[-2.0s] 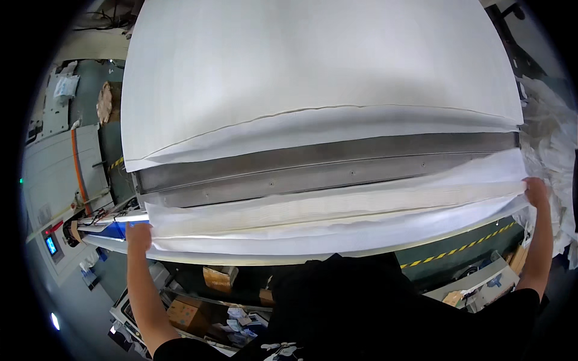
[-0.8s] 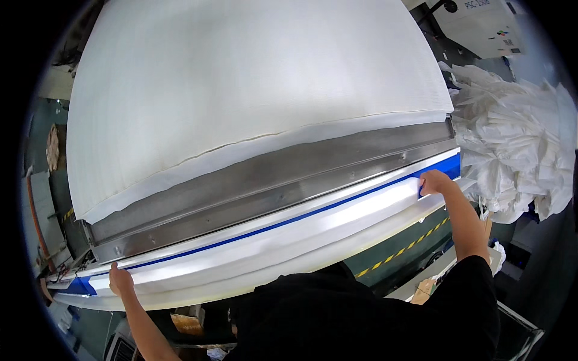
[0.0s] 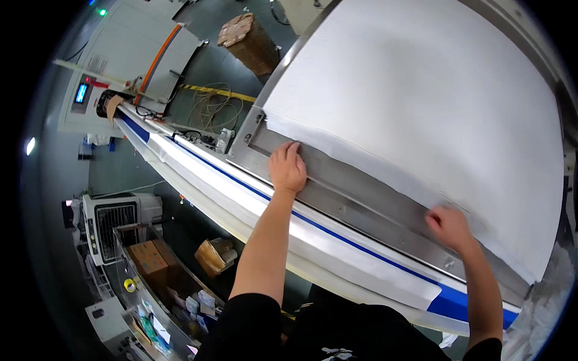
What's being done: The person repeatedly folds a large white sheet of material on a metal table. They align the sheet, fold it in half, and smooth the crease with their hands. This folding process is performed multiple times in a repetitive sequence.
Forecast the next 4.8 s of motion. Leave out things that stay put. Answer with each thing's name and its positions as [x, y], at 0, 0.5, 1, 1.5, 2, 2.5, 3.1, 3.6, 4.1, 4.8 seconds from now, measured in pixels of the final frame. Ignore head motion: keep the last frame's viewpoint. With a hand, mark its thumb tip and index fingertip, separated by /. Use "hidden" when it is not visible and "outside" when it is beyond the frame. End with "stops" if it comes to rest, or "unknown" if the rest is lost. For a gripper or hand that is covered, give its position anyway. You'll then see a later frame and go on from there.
white pleated sheet bundle: hidden hidden [366, 159] [393, 200] [397, 208] [409, 237] [415, 221] [375, 284] [350, 279] [389, 286]
left hand: [298, 155]/[297, 144] [302, 158]/[299, 145] [293, 137]/[289, 117] [277, 137]/[282, 124] [267, 124]/[274, 119] [252, 115]/[251, 116] [239, 115]/[244, 113] [211, 189]/[212, 187] [225, 193]/[219, 190] [272, 186]/[271, 177]
right hand: [432, 219]/[433, 219] [301, 106]/[305, 104] [304, 102]/[308, 102] [346, 151]/[351, 149] [513, 251]/[509, 259] [526, 281]/[525, 282] [537, 301]/[538, 295] [513, 329]/[512, 326] [500, 336]/[499, 338] [496, 336]/[497, 334]

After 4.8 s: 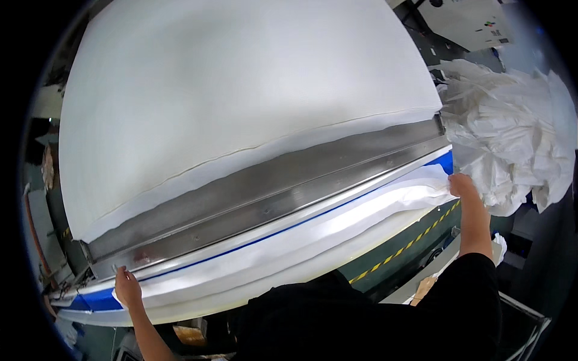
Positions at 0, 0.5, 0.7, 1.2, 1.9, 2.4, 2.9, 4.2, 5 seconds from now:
white pleated sheet bundle: [294, 242] [286, 240] [283, 242] [188, 279] [188, 279] [188, 279] [188, 279] [188, 279] hidden
white pleated sheet bundle: hidden hidden hidden hidden hidden hidden [115, 215] [120, 220] [236, 168]
left hand: [124, 275]/[120, 269] [120, 270]/[118, 265] [119, 270]/[116, 265] [113, 245]/[108, 240] [118, 241]/[112, 236] [107, 241]/[96, 236] [92, 235]/[82, 228] [93, 243]/[87, 237] [88, 237]/[90, 232]
right hand: [451, 187]/[451, 184] [435, 177]/[437, 173] [433, 171]/[436, 164] [364, 171]/[366, 169] [84, 214]/[86, 210] [85, 208]/[87, 205] [84, 207]/[86, 204] [86, 221]/[89, 216] [387, 104]/[394, 117]

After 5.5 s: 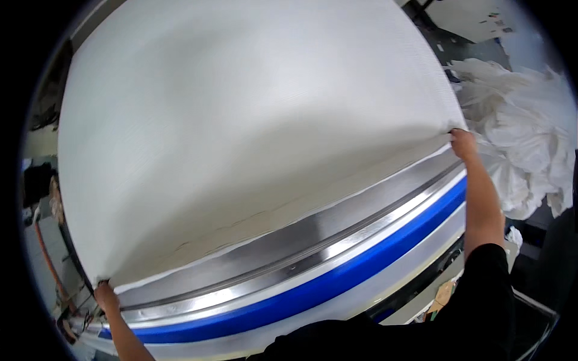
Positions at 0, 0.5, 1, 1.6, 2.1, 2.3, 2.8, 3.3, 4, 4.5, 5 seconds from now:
white pleated sheet bundle: [280, 217] [238, 295] [291, 317] [276, 289] [315, 305] [305, 298] [250, 337] outside outside stops
left hand: [105, 288]/[106, 286] [97, 311]/[97, 303] [153, 342]/[152, 340] [129, 334]/[130, 335] [147, 313]/[144, 308] [145, 311]/[142, 306] [145, 301]/[140, 294] [262, 321]/[257, 312] [259, 326]/[253, 318] stops
right hand: [454, 140]/[450, 133] [496, 145]/[490, 135] [478, 196]/[479, 197] [474, 194]/[476, 196] [454, 218]/[450, 206] [440, 214]/[438, 201] [385, 247]/[385, 238] [311, 303]/[314, 291] [284, 317]/[285, 309] [281, 318]/[282, 310] [281, 319]/[280, 311]

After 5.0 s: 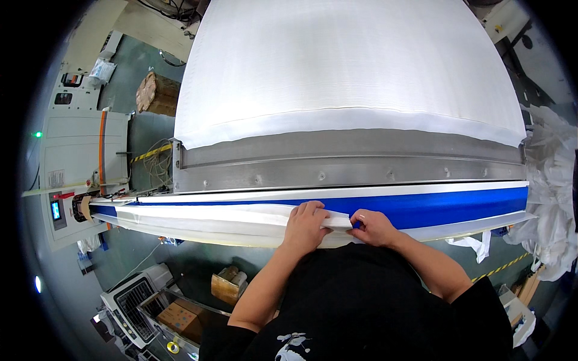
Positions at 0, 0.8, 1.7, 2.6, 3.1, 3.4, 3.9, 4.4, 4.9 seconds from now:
white pleated sheet bundle: [212, 221] [195, 223] [159, 218] [99, 180] [99, 180] [99, 180] [99, 180] hidden hidden
white pleated sheet bundle: hidden hidden hidden hidden hidden [269, 128] [269, 129] [318, 139] [376, 148]
left hand: [327, 230]/[327, 215] [327, 231]/[333, 225] [257, 220]/[258, 206] [224, 155]/[218, 147] [214, 152]/[204, 143] [194, 139]/[185, 127] [196, 146]/[189, 138] [190, 155]/[192, 138] [182, 143]/[183, 146]
right hand: [351, 233]/[354, 225] [319, 188]/[308, 210] [338, 202]/[331, 220] [202, 121]/[206, 118] [200, 117]/[204, 115] [200, 117]/[203, 115] [198, 120]/[201, 118] [371, 110]/[381, 118] [502, 127]/[504, 137]

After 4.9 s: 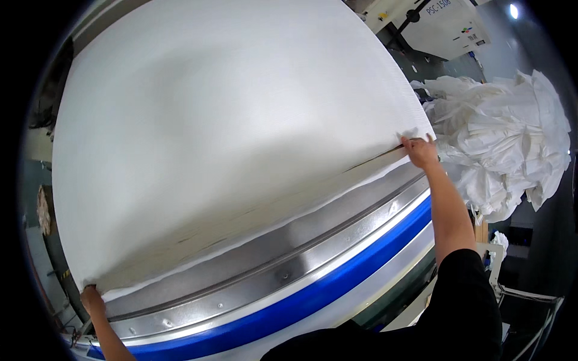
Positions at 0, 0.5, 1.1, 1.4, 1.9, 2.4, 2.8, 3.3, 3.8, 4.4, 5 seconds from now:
white pleated sheet bundle: [266, 219] [255, 229] [284, 291] [291, 306] [276, 315] [271, 307] [271, 307] [271, 307] [271, 307] [271, 307] hidden
white pleated sheet bundle: hidden hidden hidden hidden hidden hidden hidden hidden hidden [133, 272] [216, 231]
left hand: [91, 284]/[94, 285] [92, 293]/[92, 285] [124, 355]/[124, 348] outside/[142, 359] [127, 345]/[123, 339] [125, 327]/[119, 321] [125, 292]/[116, 286] [128, 293]/[116, 288] [127, 294]/[115, 288] [102, 286]/[93, 280] [96, 285]/[95, 274]
right hand: [408, 143]/[412, 149] [437, 151]/[431, 143] [463, 188]/[459, 185] [454, 207]/[456, 207] [451, 218]/[452, 213] [412, 234]/[414, 228] [305, 247]/[309, 242] [91, 265]/[93, 260] [86, 257]/[89, 254] [94, 272]/[97, 266] [362, 149]/[368, 158]

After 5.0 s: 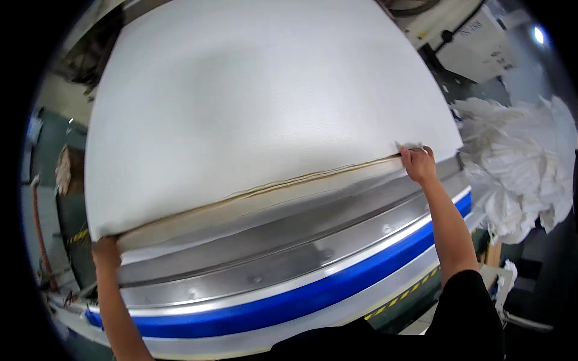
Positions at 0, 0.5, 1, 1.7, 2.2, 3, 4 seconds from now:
white pleated sheet bundle: [266, 206] [313, 201] [293, 199] [317, 295] [284, 308] [296, 295] [130, 324]
left hand: [112, 253]/[112, 242] [102, 250]/[103, 250] [91, 257]/[93, 251] [144, 340]/[144, 338] [130, 331]/[129, 331] [165, 289]/[160, 282] [147, 259]/[136, 251]
right hand: [401, 148]/[404, 158] [449, 151]/[447, 150] [475, 152]/[470, 145] [474, 215]/[473, 215] [469, 217]/[469, 218] [429, 237]/[429, 227] [117, 217]/[120, 213]

